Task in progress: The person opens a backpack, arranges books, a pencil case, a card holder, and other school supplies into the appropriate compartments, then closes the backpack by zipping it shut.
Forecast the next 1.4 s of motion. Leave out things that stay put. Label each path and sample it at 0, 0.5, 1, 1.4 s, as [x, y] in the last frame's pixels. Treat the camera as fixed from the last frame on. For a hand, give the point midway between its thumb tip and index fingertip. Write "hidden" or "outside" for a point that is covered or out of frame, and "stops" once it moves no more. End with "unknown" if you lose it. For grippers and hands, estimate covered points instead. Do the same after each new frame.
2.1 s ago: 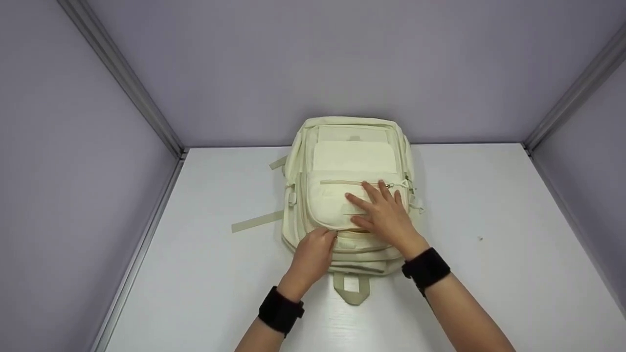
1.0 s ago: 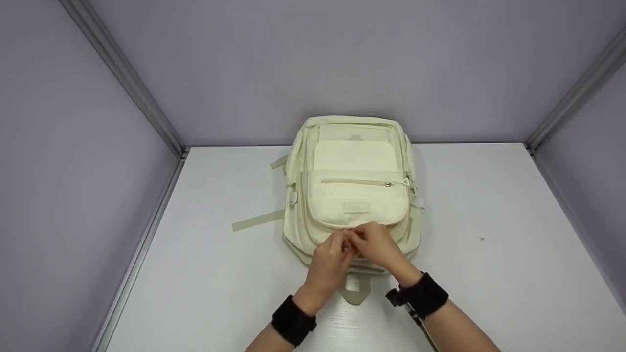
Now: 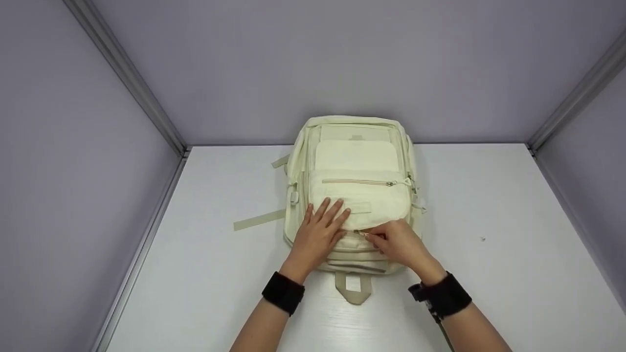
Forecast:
left hand: [348, 220] [348, 219] [362, 216] unknown
right hand: [369, 239] [395, 233] [403, 229] unknown

